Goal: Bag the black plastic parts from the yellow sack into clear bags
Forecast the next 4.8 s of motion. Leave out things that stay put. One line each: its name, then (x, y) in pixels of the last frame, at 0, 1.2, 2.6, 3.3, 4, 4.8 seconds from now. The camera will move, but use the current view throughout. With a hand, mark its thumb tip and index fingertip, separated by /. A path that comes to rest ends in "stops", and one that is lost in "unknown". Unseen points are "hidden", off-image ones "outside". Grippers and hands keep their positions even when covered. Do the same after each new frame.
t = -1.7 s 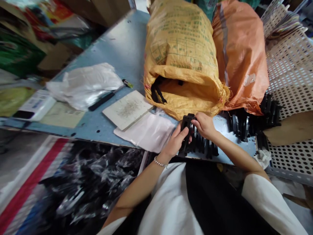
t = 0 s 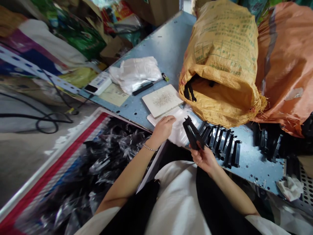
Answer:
bunch of black plastic parts: (206, 133) (203, 135) (191, 129) (118, 162) hidden hidden
bunch of black plastic parts: hidden hidden (213, 142) (213, 145) (206, 136) (200, 137)
small clear plastic bag: (178, 125) (121, 166) hidden hidden hidden hidden
small clear plastic bag: hidden hidden (189, 126) (120, 162) hidden hidden
left hand: (172, 123)/(178, 122) (122, 158)/(121, 160) (188, 146)/(199, 140) (127, 157)/(121, 162) (178, 124)/(179, 124) (178, 138)/(185, 129)
right hand: (195, 142)/(189, 147) (198, 149)/(194, 141) (197, 140)/(194, 142) (214, 134)/(205, 132) (206, 147)/(204, 151) (198, 145)/(193, 149)

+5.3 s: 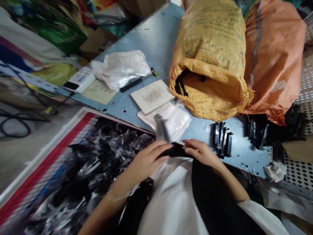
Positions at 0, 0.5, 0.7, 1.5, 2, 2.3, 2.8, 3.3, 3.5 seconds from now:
bunch of black plastic parts: (162, 130) (114, 140) hidden hidden hidden hidden hidden hidden hidden
bunch of black plastic parts: (218, 136) (211, 139) (204, 136) (186, 127) (136, 140) hidden hidden hidden hidden
bunch of black plastic parts: (227, 144) (227, 144) (227, 144) (227, 144) (227, 144) (227, 144) (211, 145) (188, 129) (185, 125)
small clear plastic bag: (162, 129) (115, 140) hidden hidden hidden hidden hidden hidden hidden
small clear plastic bag: hidden hidden (173, 124) (178, 119) (135, 138) hidden hidden hidden hidden
left hand: (165, 155)/(170, 146) (123, 143)/(123, 146) (168, 130)/(168, 129) (174, 129)/(183, 121) (150, 150)/(154, 143) unknown
right hand: (187, 148)/(182, 142) (214, 128)/(208, 127) (213, 130)/(208, 127) (186, 133)/(182, 137) (200, 142)/(196, 136) (229, 146)/(234, 147) (217, 153)/(217, 155) (192, 140)/(189, 144) (188, 133)/(182, 135)

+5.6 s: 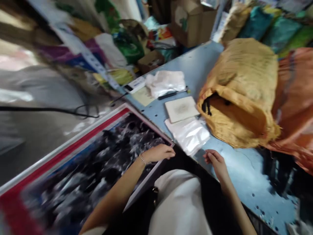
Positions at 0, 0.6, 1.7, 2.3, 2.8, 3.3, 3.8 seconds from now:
bunch of black plastic parts: hidden (222, 111) (244, 153) (237, 159) (232, 145) (234, 162) (230, 166)
bunch of black plastic parts: hidden hidden (230, 106) (230, 106) (230, 106) (225, 103) (219, 121)
left hand: (176, 152)/(176, 152) (225, 118)/(222, 107) (239, 164)/(237, 139) (241, 166)/(236, 144) (237, 148)/(230, 135) (229, 160)/(233, 154) unknown
right hand: (209, 154)/(206, 152) (235, 153)/(229, 151) (254, 146)/(244, 155) (247, 155)/(247, 161) (228, 166)/(229, 162) (225, 113)/(223, 109) (220, 129)/(220, 129)

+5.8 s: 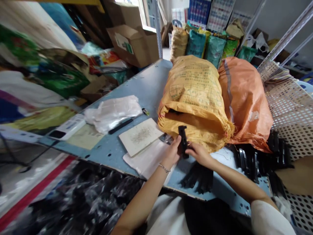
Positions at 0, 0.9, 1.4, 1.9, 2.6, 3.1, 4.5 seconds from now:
bunch of black plastic parts: (183, 141) (182, 158) (180, 158) (177, 157) (179, 156) (190, 167) hidden
left hand: (181, 137)/(186, 138) (185, 148)/(188, 151) unknown
right hand: (186, 148)/(188, 149) (181, 180)/(186, 177) (184, 174)/(186, 180) (184, 173)/(186, 181) (184, 170)/(189, 177) (177, 117)/(175, 112) (186, 150)/(189, 155)

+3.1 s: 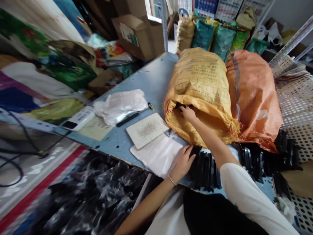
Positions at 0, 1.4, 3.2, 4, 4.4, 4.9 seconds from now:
bunch of black plastic parts: hidden hidden hidden (190, 165) (178, 167) (169, 161)
right hand: (182, 112)/(181, 108) (191, 146)/(194, 151) (201, 162)/(196, 155) (195, 177)/(195, 185) (178, 179)/(175, 185) (173, 178)/(176, 183)

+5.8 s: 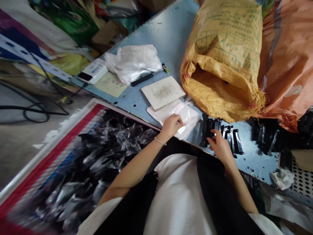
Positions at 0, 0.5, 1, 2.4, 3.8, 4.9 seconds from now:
bunch of black plastic parts: (207, 131) (192, 130) (178, 127) hidden hidden hidden
bunch of black plastic parts: hidden (217, 134) (217, 134) (195, 128) hidden hidden
bunch of black plastic parts: hidden (227, 140) (227, 140) (227, 140) (223, 140) (172, 132)
small clear plastic bag: (185, 121) (184, 122) (177, 125) hidden hidden hidden
small clear plastic bag: hidden hidden hidden hidden (182, 120) (172, 130)
left hand: (184, 123)/(182, 125) (176, 122)/(184, 115) (183, 150)/(190, 140) (183, 131)/(194, 122) (187, 124)/(188, 126) (180, 156)/(186, 147)
right hand: (208, 138)/(209, 132) (197, 139)/(193, 137) (193, 143)/(189, 136) (196, 138)/(191, 139) (223, 148)/(225, 146) (196, 152)/(191, 144)

